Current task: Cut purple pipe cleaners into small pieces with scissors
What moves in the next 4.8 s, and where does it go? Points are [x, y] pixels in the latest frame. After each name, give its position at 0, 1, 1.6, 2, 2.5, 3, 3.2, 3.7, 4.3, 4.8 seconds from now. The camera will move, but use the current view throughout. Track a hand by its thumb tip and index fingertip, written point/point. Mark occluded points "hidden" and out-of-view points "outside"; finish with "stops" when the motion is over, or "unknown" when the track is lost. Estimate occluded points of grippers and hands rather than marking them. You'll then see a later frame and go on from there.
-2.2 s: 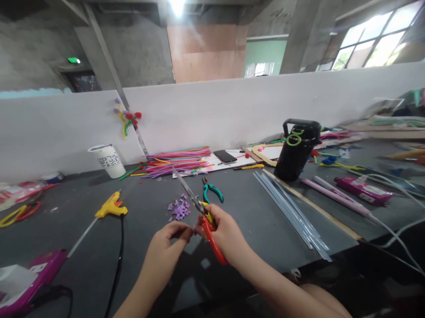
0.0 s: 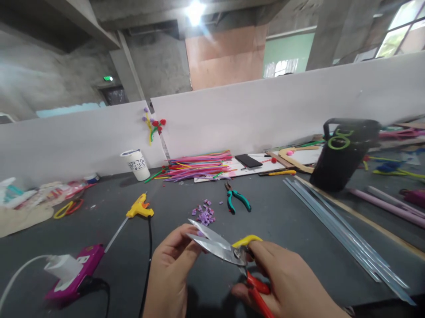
scissors with red and yellow handles: [240, 258] [240, 259] [241, 260] [242, 255] [247, 232] [237, 250] [236, 253] [237, 254] [237, 253] [255, 231]
small purple pipe cleaner piece: [200, 234] hidden [193, 232] [199, 232] [233, 253] hidden hidden hidden hidden [217, 241]
left hand: [202, 238]/[201, 235] [201, 235]/[202, 238] [201, 235]/[203, 233] [202, 235]/[203, 235] [237, 254]/[238, 264] [204, 237]/[202, 232] [205, 240]/[201, 232] [203, 240]/[203, 230] [205, 238]/[204, 228] [219, 243]/[221, 247]
right hand: [232, 288]/[247, 268] [233, 288]/[256, 279] [232, 283]/[257, 280] [235, 271]/[259, 276] [234, 251]/[237, 255] [231, 274]/[244, 257] [228, 275]/[245, 261] [227, 276]/[252, 270] [226, 273]/[252, 268] [237, 246]/[242, 251]

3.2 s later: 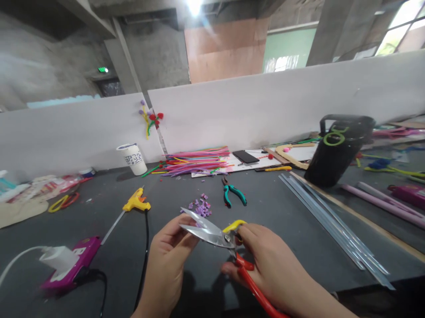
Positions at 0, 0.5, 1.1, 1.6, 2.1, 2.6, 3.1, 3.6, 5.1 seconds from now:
scissors with red and yellow handles: [230, 243] [232, 244] [232, 243] [250, 222] [244, 225] [239, 224] [238, 235] [233, 242] [232, 241]
small purple pipe cleaner piece: hidden hidden hidden [212, 232] [209, 229] [207, 227] [204, 225] hidden hidden
left hand: [200, 230]/[197, 223] [199, 230]/[199, 221] [200, 228]/[200, 219] [214, 233]/[216, 236] [234, 249]/[236, 254] [226, 247]/[230, 250] [203, 224]/[202, 224] [197, 226]/[197, 220] [196, 224]/[196, 223]
right hand: [222, 264]/[239, 251] [221, 265]/[245, 259] [221, 262]/[246, 257] [232, 236]/[236, 241] [230, 245]/[236, 248] [230, 242]/[234, 244] [229, 249]/[241, 241] [224, 261]/[242, 251] [222, 261]/[242, 251]

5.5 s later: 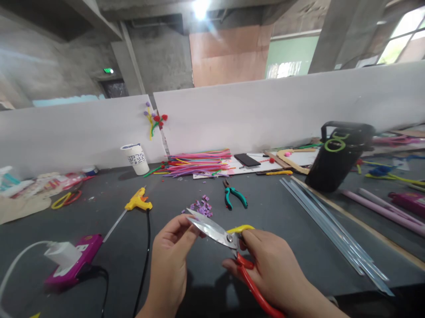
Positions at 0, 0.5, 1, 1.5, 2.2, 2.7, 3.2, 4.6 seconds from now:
scissors with red and yellow handles: [233, 243] [233, 243] [233, 243] [233, 243] [237, 241] [246, 227] [231, 241] [231, 239]
small purple pipe cleaner piece: hidden hidden hidden hidden [201, 220] [225, 239] hidden hidden
left hand: [198, 223]/[200, 223] [199, 222]/[199, 222] [199, 222]/[200, 222] [199, 221]/[199, 220] [199, 221]/[200, 222] [228, 239]/[227, 242] [200, 227]/[200, 219] [200, 223]/[202, 219]
right hand: [224, 262]/[243, 254] [223, 262]/[243, 257] [223, 261]/[243, 256] [223, 258]/[243, 257] [228, 249]/[246, 257] [232, 237]/[234, 241] [225, 255]/[238, 248] [227, 249]/[242, 249]

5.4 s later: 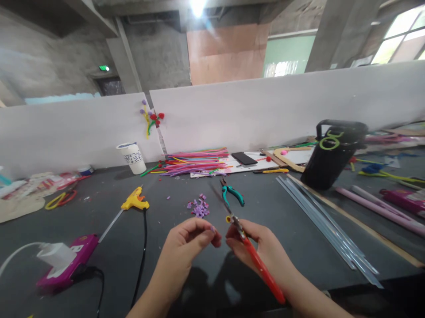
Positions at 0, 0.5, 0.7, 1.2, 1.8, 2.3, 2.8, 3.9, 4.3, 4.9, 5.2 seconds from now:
scissors with red and yellow handles: [239, 231] [249, 229] [248, 228] [241, 228] [239, 230] [227, 238] [225, 238] [235, 230] [251, 224] [237, 224] [249, 233]
small purple pipe cleaner piece: [214, 230] [229, 250] [226, 246] [218, 236] [208, 225] hidden hidden [198, 218] [230, 244] hidden hidden
left hand: [213, 229]/[217, 234] [225, 253]/[233, 256] [225, 250]/[231, 256] [221, 245]/[228, 247] [210, 224]/[210, 227] [193, 220]/[194, 219] [193, 222]/[194, 222] [197, 220]/[198, 219] [228, 243]/[231, 251] [211, 245]/[214, 250] [200, 242]/[203, 248]
right hand: [229, 241]/[229, 245] [233, 244]/[232, 250] [234, 245]/[235, 250] [233, 243]/[232, 245] [225, 243]/[234, 232] [222, 250]/[234, 244] [223, 249]/[234, 245] [224, 239]/[235, 244] [228, 236]/[229, 239] [235, 224]/[239, 218] [241, 228]/[244, 220]

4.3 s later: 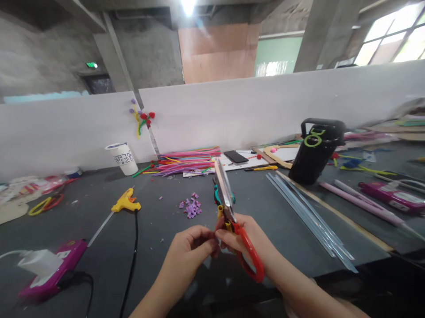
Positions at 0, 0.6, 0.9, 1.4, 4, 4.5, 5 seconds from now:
scissors with red and yellow handles: [231, 220] [221, 213] [231, 213] [235, 216] hidden [257, 195] [257, 195]
left hand: [216, 240]/[219, 247] [201, 242]/[204, 248] [191, 240]/[194, 246] [186, 242]/[188, 248] unknown
right hand: [217, 233]/[218, 236] [225, 221]/[229, 215] [231, 224]/[234, 216] [237, 223]/[239, 218] unknown

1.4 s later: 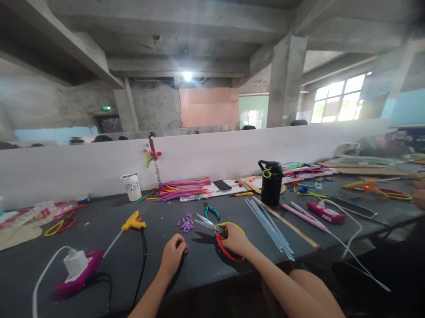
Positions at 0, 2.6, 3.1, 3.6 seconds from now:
scissors with red and yellow handles: [220, 231] hidden [236, 214] [236, 214]

